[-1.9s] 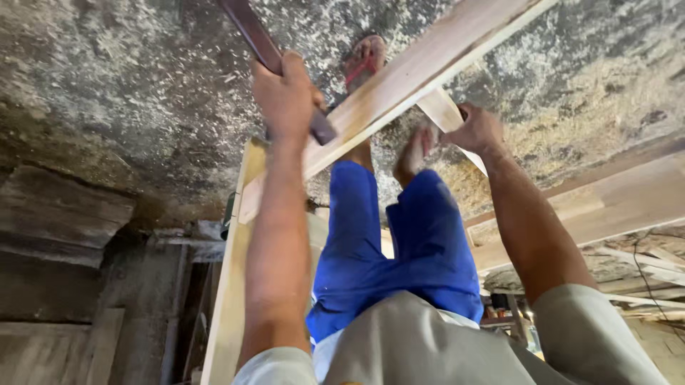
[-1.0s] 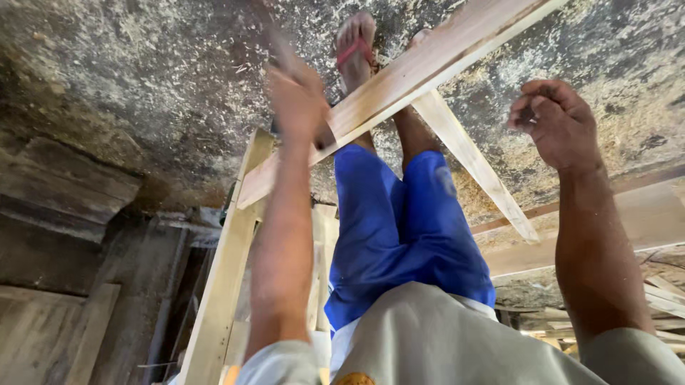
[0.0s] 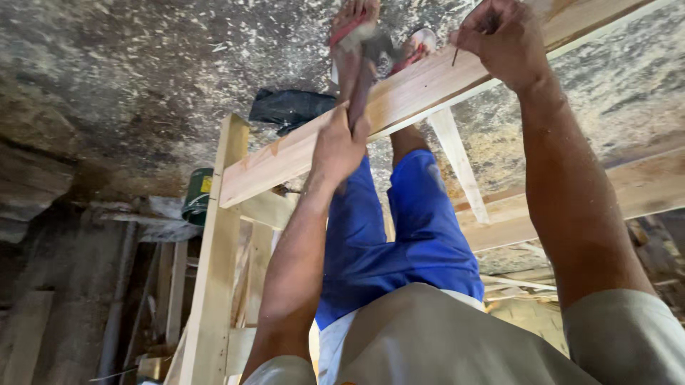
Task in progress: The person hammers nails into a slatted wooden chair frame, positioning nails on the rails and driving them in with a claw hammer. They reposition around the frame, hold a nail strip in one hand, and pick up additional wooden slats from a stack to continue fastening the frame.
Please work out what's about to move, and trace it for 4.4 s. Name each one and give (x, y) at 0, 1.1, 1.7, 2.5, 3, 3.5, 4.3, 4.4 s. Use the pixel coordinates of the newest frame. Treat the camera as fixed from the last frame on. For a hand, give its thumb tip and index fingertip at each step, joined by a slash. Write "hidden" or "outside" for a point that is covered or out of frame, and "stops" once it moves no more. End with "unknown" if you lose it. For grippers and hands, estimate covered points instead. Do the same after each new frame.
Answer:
claw hammer with dark handle: (360, 94) (356, 136) (357, 116) (356, 101) (358, 69) (360, 77) (376, 67) (348, 42)
single steel nail: (455, 55) (427, 69) (423, 66) (426, 67) stops
left hand: (370, 118)/(351, 116) (366, 155)/(353, 158) (371, 136)/(357, 142) (371, 124)/(356, 130) (371, 93)/(352, 91) (374, 97)/(354, 99) (375, 72)/(345, 37) (368, 68)/(338, 53)
right hand: (454, 35)/(471, 37) (422, 65)/(429, 60) (425, 65)/(426, 62) (427, 64)/(427, 61) (428, 67)/(430, 65) (429, 68)/(431, 63) (433, 62)/(433, 64) (432, 61)/(434, 66)

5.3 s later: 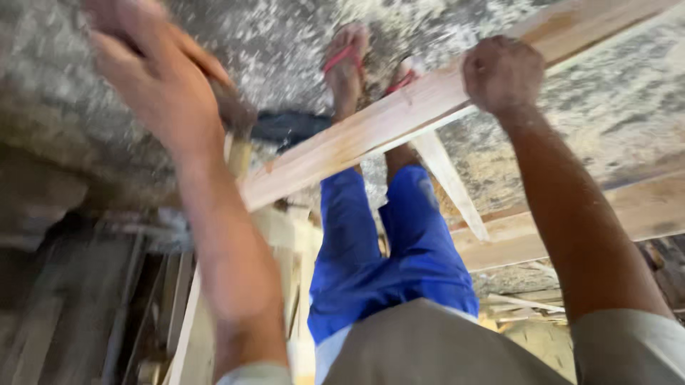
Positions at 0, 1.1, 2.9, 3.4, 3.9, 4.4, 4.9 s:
claw hammer with dark handle: (134, 37) (357, 29) (192, 33) (200, 34) (261, 85) (280, 108) (307, 109)
left hand: (172, 46)/(182, 33) (343, 65)/(330, 58) (270, 50)/(236, 31) (276, 65)/(251, 56) (301, 101)/(278, 81) (320, 120)/(300, 106) (330, 123)/(310, 118)

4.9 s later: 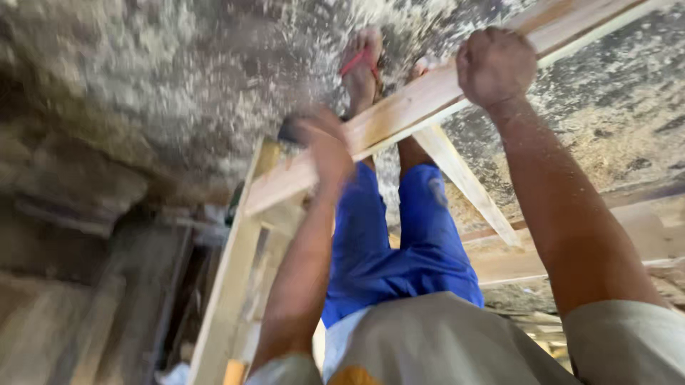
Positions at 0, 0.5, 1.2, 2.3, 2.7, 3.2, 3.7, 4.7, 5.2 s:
claw hammer with dark handle: (319, 112) (339, 124) (316, 141) (478, 196) (471, 192) (469, 185) (466, 181) (481, 186) (485, 191)
long narrow wooden slat: (467, 184) (467, 184) (467, 184) (489, 231) (478, 223) (479, 226) (480, 227) (480, 216) (488, 226)
bunch of nails: hidden hidden hidden (424, 251) (446, 230) (450, 219) (454, 223) (461, 222) (464, 222)
left hand: (338, 125)/(322, 120) (355, 128)/(346, 124) (330, 168)/(315, 157) (465, 220)/(461, 197) (457, 212)/(474, 181) (454, 205)/(464, 180) (451, 202)/(453, 182) (465, 205)/(463, 189) (472, 208)/(474, 191)
right hand: (472, 47)/(479, 55) (476, 49)/(480, 55) (449, 56)/(457, 56) (433, 248)/(432, 240) (457, 230)/(454, 223) (462, 220)/(451, 216) (463, 231)/(460, 215) (470, 209)/(463, 201) (473, 226)/(469, 216)

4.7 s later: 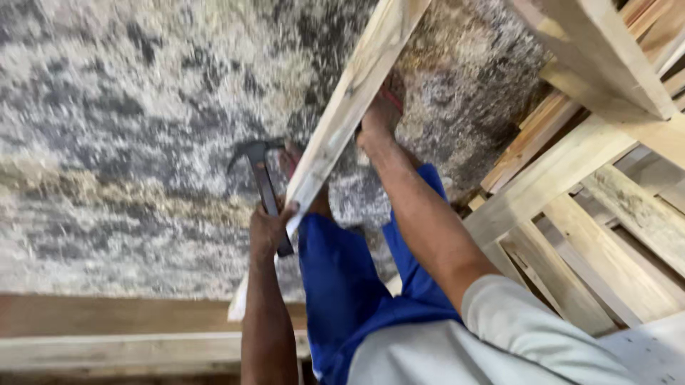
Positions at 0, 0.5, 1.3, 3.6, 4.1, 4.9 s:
claw hammer with dark handle: (267, 192) (266, 192) (296, 128) (359, 29) (358, 19) (361, 13)
long narrow wooden slat: (337, 123) (340, 123) (336, 137) (359, 105) (363, 97) (363, 94)
bunch of nails: (383, 113) (387, 98) (379, 99) hidden hidden hidden
left hand: (296, 205)/(285, 201) (292, 203)/(274, 201) (313, 159)/(293, 155) (367, 34)/(360, 5) (364, 35)/outside (376, 18)/outside
right hand: (368, 75)/(371, 68) (406, 57)/(386, 69) (387, 71)/(372, 75) (397, 60)/(390, 75) (396, 59)/(383, 69) (393, 59)/(380, 73)

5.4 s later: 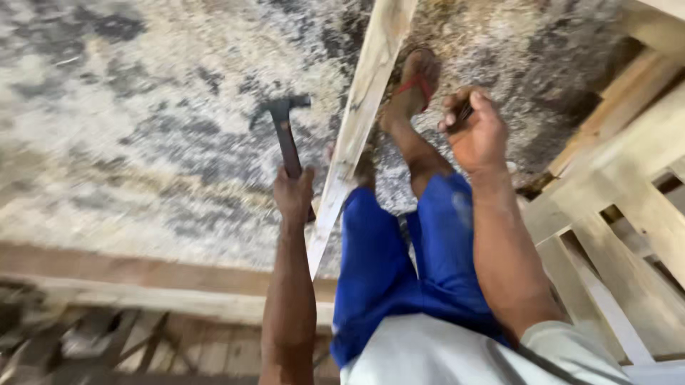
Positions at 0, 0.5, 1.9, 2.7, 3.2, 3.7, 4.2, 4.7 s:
claw hammer with dark handle: (289, 153) (289, 147) outside outside outside outside outside outside
long narrow wooden slat: (362, 112) (362, 112) (362, 112) (362, 112) (362, 112) (362, 112) (339, 106) (332, 99)
bunch of nails: (460, 114) (495, 117) outside hidden hidden hidden hidden hidden
left hand: (313, 164)/(302, 172) (319, 178)/(298, 185) outside outside outside outside outside outside
right hand: (476, 91)/(463, 96) (499, 92)/(486, 82) outside outside outside outside (362, 8)/outside outside

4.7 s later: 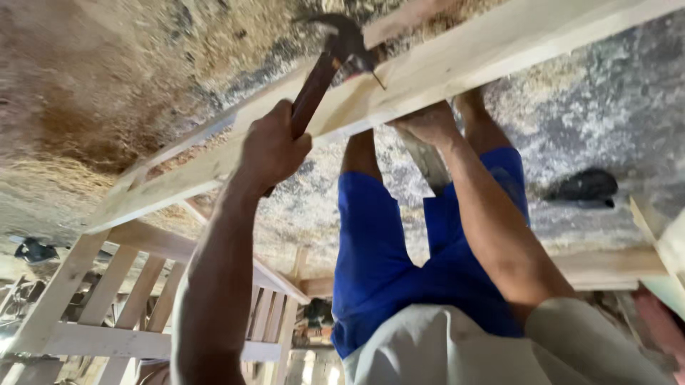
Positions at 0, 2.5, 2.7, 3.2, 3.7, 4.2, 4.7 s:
claw hammer with dark handle: (309, 98) (282, 208) (314, 199) (296, 94) (202, 46) (293, 81) (310, 92)
long narrow wooden slat: (426, 158) hidden (418, 147) stops
left hand: (306, 131)/(285, 113) (300, 225)/(291, 229) (330, 219)/(320, 221) (310, 126)/(298, 138) (214, 60)/(226, 71) (308, 113)/(295, 119) (319, 133)/(304, 137)

